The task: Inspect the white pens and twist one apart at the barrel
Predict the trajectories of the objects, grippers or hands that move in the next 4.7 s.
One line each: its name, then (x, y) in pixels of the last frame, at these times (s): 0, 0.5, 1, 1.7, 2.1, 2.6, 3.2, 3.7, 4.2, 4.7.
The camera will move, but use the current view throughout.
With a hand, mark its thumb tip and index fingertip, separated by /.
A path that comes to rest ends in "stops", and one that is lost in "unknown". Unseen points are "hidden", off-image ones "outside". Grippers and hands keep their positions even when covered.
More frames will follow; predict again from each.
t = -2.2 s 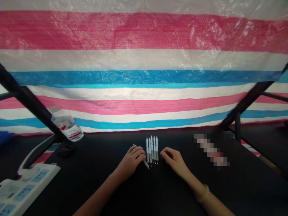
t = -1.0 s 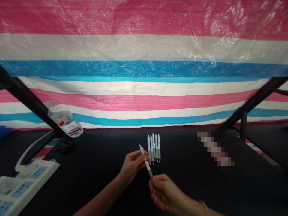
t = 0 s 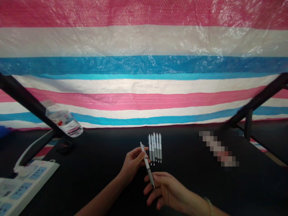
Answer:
left hand: (146, 151)/(148, 150) (146, 151)/(147, 149) (143, 150)/(144, 148) (141, 149)/(141, 148) (147, 155)/(146, 156) (145, 153)/(145, 154) (145, 153)/(144, 154) (145, 154)/(145, 155) (146, 154)/(142, 144) (145, 153)/(141, 145)
right hand: (151, 176)/(147, 182) (152, 176)/(148, 182) (150, 189)/(152, 187) (150, 194)/(153, 187) (150, 183)/(153, 186) (152, 175)/(151, 186) (150, 177)/(152, 181) (150, 176)/(150, 185) (150, 172)/(145, 176) (151, 171)/(148, 174)

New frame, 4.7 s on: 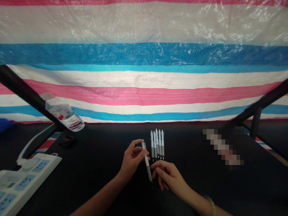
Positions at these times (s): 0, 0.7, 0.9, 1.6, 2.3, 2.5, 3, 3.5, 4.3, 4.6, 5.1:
white pen with gray grip: (148, 163) (147, 161) (146, 161) (147, 148) stops
white pen with gray grip: (153, 146) (153, 146) (153, 146) (153, 146) (160, 148) (148, 158) (149, 166) (149, 165) stops
left hand: (148, 150)/(144, 142) (147, 149)/(142, 141) (146, 148)/(142, 141) (148, 138)/(147, 131) (148, 149)/(148, 146) (144, 146)/(146, 147) (149, 154)/(148, 156) (149, 152)/(148, 155) (148, 150)/(148, 152) stops
right hand: (153, 167)/(150, 170) (153, 168)/(151, 171) (154, 169)/(151, 171) (155, 161)/(150, 159) (170, 161)/(164, 158) (159, 181)/(153, 180) (152, 178)/(149, 193) (151, 181)/(149, 187) (153, 174)/(148, 180) (153, 174)/(148, 179) (151, 183)/(151, 182)

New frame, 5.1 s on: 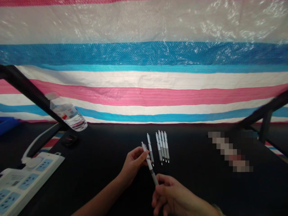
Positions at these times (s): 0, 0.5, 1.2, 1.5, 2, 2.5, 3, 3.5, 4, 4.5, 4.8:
left hand: (149, 152)/(149, 154) (142, 146)/(142, 147) (149, 153)/(148, 156) (149, 154)/(149, 157) (148, 152)/(148, 154) (148, 153)/(148, 155) (149, 153)/(149, 155) (150, 154)/(148, 144) (149, 153)/(144, 145) (148, 151)/(142, 142) (146, 149)/(140, 142)
right hand: (154, 187)/(154, 186) (154, 195)/(156, 190) (153, 191)/(157, 188) (155, 180)/(155, 187) (157, 173)/(152, 189) (155, 180)/(153, 184) (155, 180)/(153, 190) (155, 183)/(148, 186) (156, 187)/(147, 184) (156, 186)/(147, 181) (155, 185)/(147, 180)

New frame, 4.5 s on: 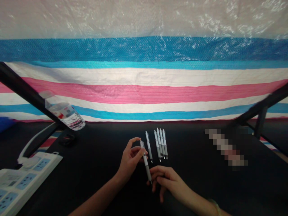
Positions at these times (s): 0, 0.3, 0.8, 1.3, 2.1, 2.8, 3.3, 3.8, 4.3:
white pen with gray grip: (146, 163) (146, 161) (145, 150) (147, 147) stops
white pen with gray grip: (158, 146) (158, 146) (158, 146) (158, 146) (168, 147) (171, 148) (170, 147) (153, 159) (148, 166)
left hand: (146, 149)/(141, 140) (145, 146)/(139, 140) (146, 140)/(142, 132) (146, 146)/(146, 137) (147, 155)/(148, 144) (144, 153)/(144, 143) (145, 154)/(145, 145) (144, 151)/(143, 148) (143, 154)/(144, 152)
right hand: (154, 182)/(146, 177) (154, 182)/(146, 176) (156, 176)/(154, 181) (161, 165)/(153, 162) (176, 157)/(170, 153) (187, 149)/(189, 151) (187, 149)/(190, 150) (169, 162)/(172, 162) (155, 175)/(147, 187)

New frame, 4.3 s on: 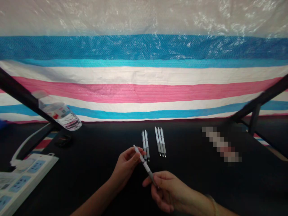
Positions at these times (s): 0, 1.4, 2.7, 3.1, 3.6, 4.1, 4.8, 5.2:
left hand: (141, 153)/(141, 151) (141, 149)/(142, 149) (132, 143)/(132, 143) (141, 152)/(142, 153) (139, 150)/(140, 151) (138, 149)/(139, 151) (141, 151)/(141, 152) (144, 154)/(139, 140)
right hand: (153, 173)/(144, 185) (150, 179)/(147, 182) (149, 200)/(151, 189) (149, 186)/(151, 185) (152, 171)/(149, 185) (150, 177)/(149, 179) (149, 174)/(149, 191) (150, 172)/(146, 177)

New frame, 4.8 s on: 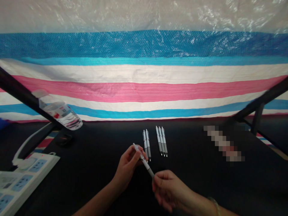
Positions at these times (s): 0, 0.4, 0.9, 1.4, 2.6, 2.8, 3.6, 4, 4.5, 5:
white pen with gray grip: (145, 163) (144, 162) (143, 162) (143, 161) (143, 147) stops
white pen with gray grip: (159, 141) (159, 141) (159, 141) (159, 141) (159, 141) (159, 141) (158, 165) (151, 170) (152, 168) (150, 167)
left hand: (142, 151)/(143, 151) (146, 154)/(140, 139) (144, 151)/(139, 141) (144, 151)/(137, 140) (143, 153)/(141, 146) (143, 156)/(142, 148) (149, 168)/(147, 154) (146, 167)/(144, 170) (142, 165)/(142, 166) (139, 166)/(139, 166)
right hand: (151, 174)/(151, 190) (151, 171)/(147, 177) (152, 172)/(149, 176) (151, 173)/(149, 176) (161, 158)/(155, 153) (159, 160)/(157, 159) (175, 154)/(179, 160) (163, 167)/(161, 176) (161, 171)/(158, 168) (166, 164)/(165, 179)

